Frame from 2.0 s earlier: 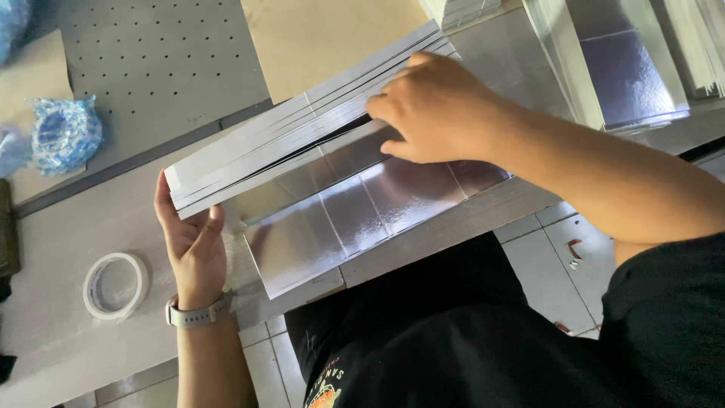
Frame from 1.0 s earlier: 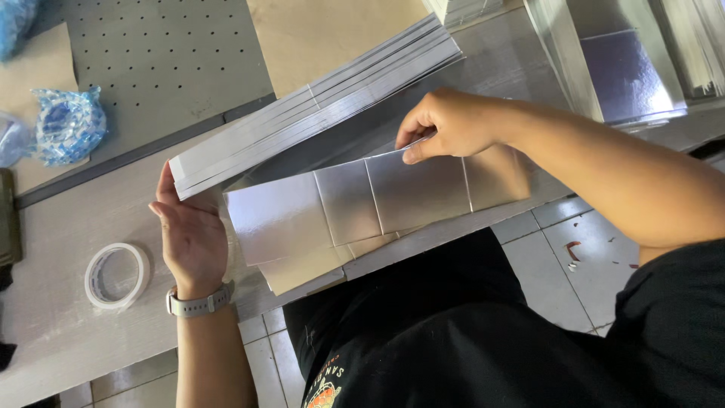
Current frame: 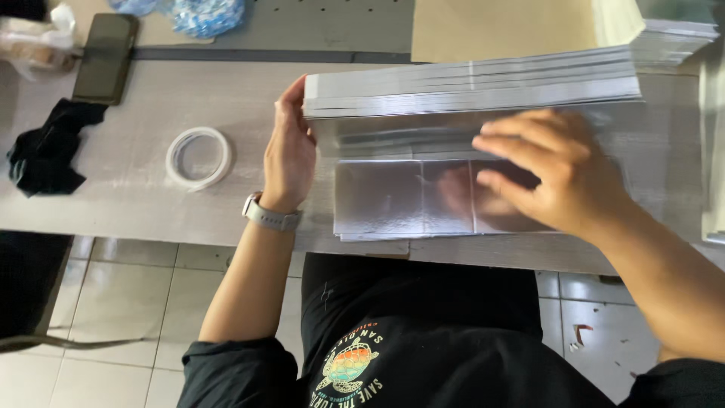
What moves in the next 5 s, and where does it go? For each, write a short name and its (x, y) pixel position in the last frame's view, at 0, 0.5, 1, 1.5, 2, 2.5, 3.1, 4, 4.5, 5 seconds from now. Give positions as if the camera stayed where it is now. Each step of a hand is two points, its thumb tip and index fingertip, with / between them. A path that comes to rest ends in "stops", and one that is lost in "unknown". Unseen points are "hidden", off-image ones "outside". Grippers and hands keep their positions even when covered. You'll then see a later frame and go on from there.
thick stack of silver cardboard sheets: (471, 93) (462, 94) (468, 98) (467, 97) (460, 79) (464, 77) (466, 77) (462, 85) stops
bunch of silver cardboard sheets: hidden hidden hidden hidden (477, 109) (479, 115) (482, 124) (561, 88) (529, 201) (505, 200)
left hand: (282, 103)/(307, 78) (291, 106)/(308, 81) (293, 103)/(311, 85) (311, 90)/(306, 88) (307, 87)/(304, 89) (308, 89)/(307, 89) (308, 87)/(309, 86) stops
right hand: (479, 177)/(480, 146) (452, 125)/(449, 83) (444, 133)/(439, 100) (426, 134)/(407, 96) (389, 126)/(368, 107) (392, 124)/(365, 104) (392, 141)/(373, 117) outside (643, 215)/(635, 194) (576, 228)/(589, 220)

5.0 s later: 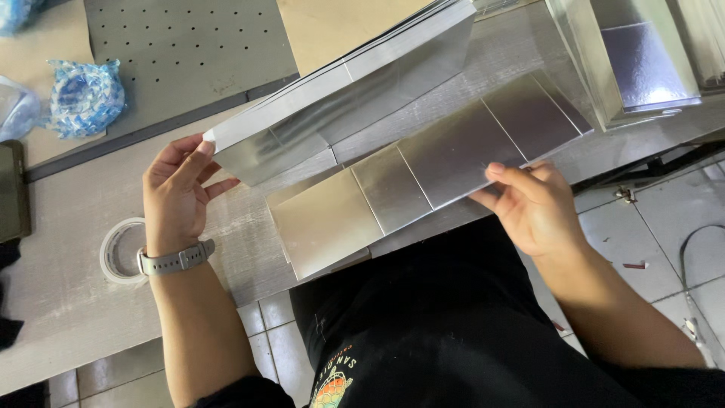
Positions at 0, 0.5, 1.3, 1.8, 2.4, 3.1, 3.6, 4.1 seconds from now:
thick stack of silver cardboard sheets: (346, 93) (347, 89) (337, 82) (289, 67) (489, 139) (432, 182) stops
bunch of silver cardboard sheets: (431, 172) (434, 182) (419, 186) (419, 186) hidden hidden hidden hidden
left hand: (206, 145)/(206, 141) (204, 146)/(206, 141) (175, 147)/(183, 124) (289, 185)/(202, 115) (275, 254)/(269, 254) (333, 313)/(325, 270) (306, 259)/(269, 233) (303, 259)/(277, 239)
right hand: (493, 173)/(499, 161) (510, 183)/(530, 219) (290, 118)/(275, 105) unknown

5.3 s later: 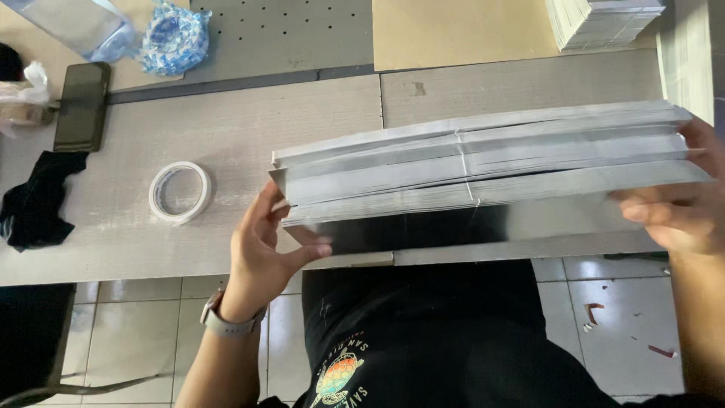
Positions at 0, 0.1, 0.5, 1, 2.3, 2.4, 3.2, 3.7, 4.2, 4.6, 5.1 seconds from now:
thick stack of silver cardboard sheets: (481, 176) (469, 173) (460, 177) (461, 176) (454, 173) (455, 171) (476, 162) (435, 102) (428, 110) (429, 119) (427, 123)
left hand: (332, 249)/(284, 171) (330, 237)/(259, 155) (330, 232)/(274, 146) (335, 228)/(269, 141) (332, 227)/(303, 156) (334, 228)/(301, 146) (293, 56)/(300, 22) outside unknown
right hand: (631, 210)/(660, 114) (606, 213)/(639, 112) (586, 207)/(654, 86) (598, 207)/(630, 93) (598, 207)/(609, 106) (596, 211)/(601, 118) (618, 308)/(657, 251) (433, 221)/(429, 227) (443, 216)/(419, 231) (428, 246)/(424, 228) (426, 278)/(432, 238)

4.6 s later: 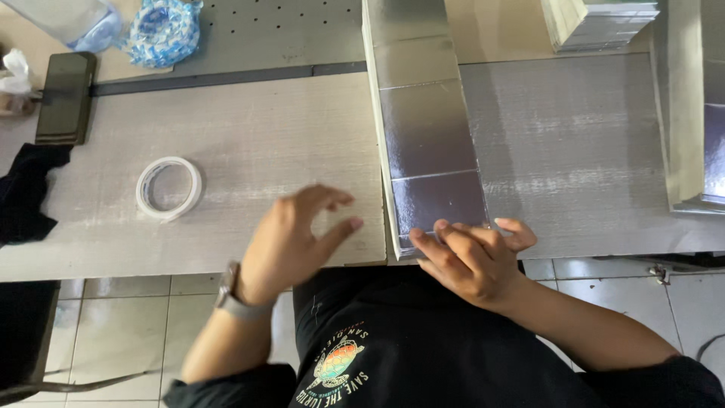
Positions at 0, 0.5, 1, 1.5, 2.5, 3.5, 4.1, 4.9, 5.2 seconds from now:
roll of white tape: (169, 188) (169, 188) (190, 164) (403, 237) (333, 263) (344, 264) (325, 277) (337, 261) (329, 262)
single silver cardboard sheet: hidden hidden hidden hidden (423, 123) (525, 81) (421, 121) stops
left hand: (357, 220)/(354, 198) (242, 203)/(219, 188) (200, 189)/(197, 187) (358, 264)/(378, 251) (407, 270)/(376, 210) (413, 264)/(399, 234) (393, 293)/(369, 244) (402, 278)/(408, 229) (398, 234)/(395, 241)
right hand: (419, 248)/(416, 230) (417, 281)/(424, 241) (512, 232)/(519, 225) (443, 266)/(452, 252) (454, 250)/(453, 213) (543, 225)/(578, 190) (438, 249)/(427, 226) (481, 231)/(485, 234) (479, 223)/(493, 238)

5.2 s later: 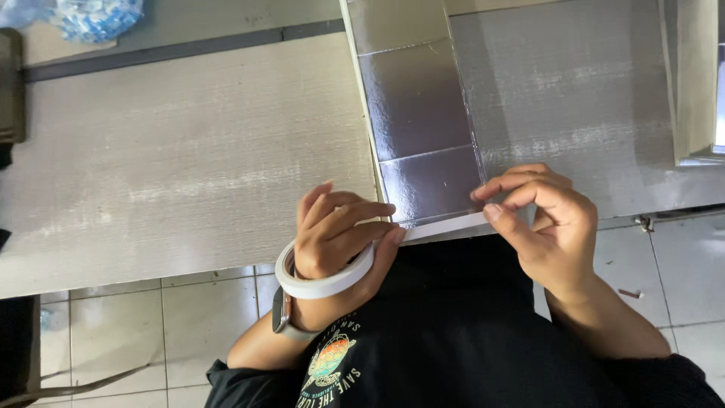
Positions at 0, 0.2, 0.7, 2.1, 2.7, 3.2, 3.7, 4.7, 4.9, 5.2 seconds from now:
roll of white tape: (325, 264) (322, 268) (322, 262) (330, 267) (332, 269) (335, 296) (311, 318) (331, 293) (332, 296) (344, 302)
left hand: (399, 225)/(396, 233) (394, 224)/(392, 233) (396, 226)/(390, 236) (401, 224)/(397, 235) (400, 230)/(395, 245) (386, 239)/(381, 252) (380, 276)/(368, 267) (418, 244)/(391, 241) (411, 237)/(393, 240) (438, 269)/(413, 253)
right hand: (486, 203)/(502, 219) (477, 200)/(495, 218) (470, 202)/(488, 219) (474, 200)/(494, 215) (459, 208)/(463, 169) (403, 223)/(368, 175) (428, 253)/(429, 183) (526, 191)/(514, 173) (477, 227)/(496, 205) (489, 234)/(512, 196)

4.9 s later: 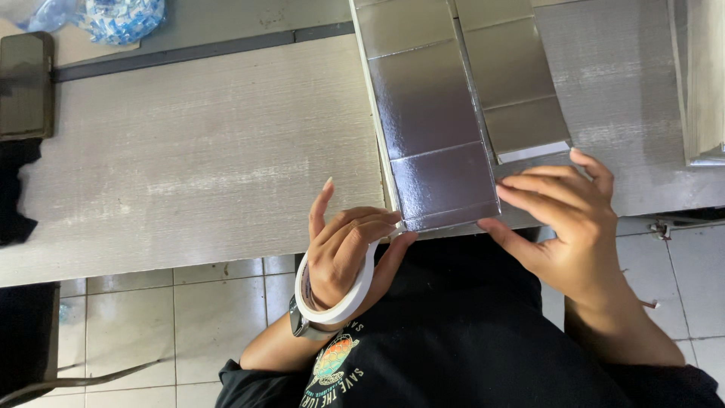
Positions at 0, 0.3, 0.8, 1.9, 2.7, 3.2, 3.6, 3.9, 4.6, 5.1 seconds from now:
roll of white tape: (335, 281) (346, 285) (375, 293) (332, 252) (330, 253) (332, 255) (334, 256) (335, 255) (300, 316) (305, 315)
left hand: (413, 227)/(395, 228) (439, 256)/(414, 240) (475, 293)/(458, 260) (404, 220)/(402, 225) (401, 221)/(400, 227) (401, 220)/(400, 228) (402, 220)/(399, 230) (399, 220)/(398, 229) (379, 255)/(372, 263) (390, 304)/(378, 288)
right hand: (479, 219)/(497, 198) (490, 224)/(512, 187) (463, 275)/(468, 267) (479, 195)/(498, 213) (473, 197)/(494, 210) (473, 200)/(494, 211) (479, 205)/(485, 184) (409, 216)/(380, 172) (408, 217)/(363, 178) (429, 251)/(423, 173)

